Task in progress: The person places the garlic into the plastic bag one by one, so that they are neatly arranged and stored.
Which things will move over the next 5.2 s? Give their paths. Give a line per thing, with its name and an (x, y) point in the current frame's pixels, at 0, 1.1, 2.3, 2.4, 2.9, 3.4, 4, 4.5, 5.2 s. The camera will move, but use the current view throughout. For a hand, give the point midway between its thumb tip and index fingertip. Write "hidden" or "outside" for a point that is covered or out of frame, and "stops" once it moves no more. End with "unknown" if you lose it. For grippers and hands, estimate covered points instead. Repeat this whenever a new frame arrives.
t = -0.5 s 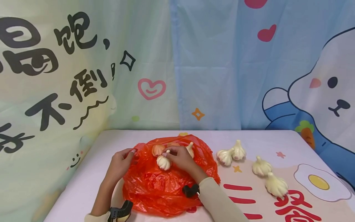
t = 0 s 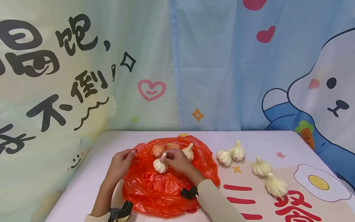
right hand: (166, 156) (165, 156) (173, 154) (174, 152) (181, 152) (189, 152) (204, 149) (217, 145) (231, 140)

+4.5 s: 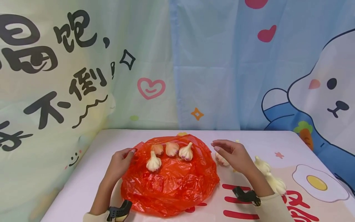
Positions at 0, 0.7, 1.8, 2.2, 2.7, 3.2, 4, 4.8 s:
white garlic bulb: (221, 159) (221, 159) (220, 156) (220, 155) (221, 149) (223, 145) (210, 143) (188, 151)
right hand: (216, 144) (231, 140) (228, 147) (228, 146) (230, 140) (232, 136) (219, 133) (196, 140)

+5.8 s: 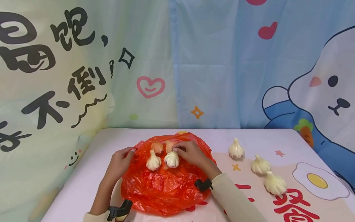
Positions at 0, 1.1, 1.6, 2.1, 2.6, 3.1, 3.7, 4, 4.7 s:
right hand: (177, 148) (174, 151) (178, 147) (184, 147) (198, 154) (217, 160) (245, 168) (268, 161) (273, 172)

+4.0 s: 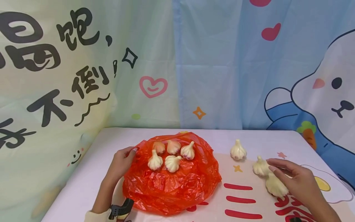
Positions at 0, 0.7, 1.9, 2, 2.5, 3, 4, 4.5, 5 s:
white garlic bulb: (276, 186) (276, 185) (277, 179) (274, 176) (256, 166) (241, 161) (208, 155) (194, 157) (189, 158)
right hand: (270, 163) (275, 173) (278, 167) (275, 165) (256, 154) (244, 149) (213, 145) (199, 148) (194, 149)

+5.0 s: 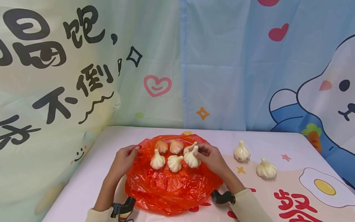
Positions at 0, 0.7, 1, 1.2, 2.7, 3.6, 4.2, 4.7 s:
white garlic bulb: (192, 158) (189, 161) (187, 162) (187, 165) (189, 162) stops
right hand: (197, 149) (194, 152) (193, 155) (193, 156) (197, 151) (212, 144) (237, 134) (242, 135)

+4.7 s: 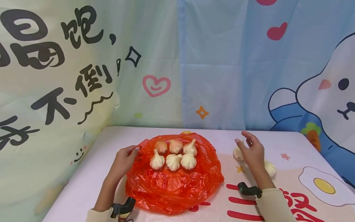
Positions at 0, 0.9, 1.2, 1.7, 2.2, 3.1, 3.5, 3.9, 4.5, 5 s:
white garlic bulb: (238, 154) (234, 155) (232, 154) (228, 151) (222, 146) (202, 149) (192, 152) (179, 161) (167, 170) (163, 176)
right hand: (242, 134) (236, 143) (233, 142) (230, 139) (224, 136) (206, 141) (195, 144) (182, 152) (169, 161) (164, 166)

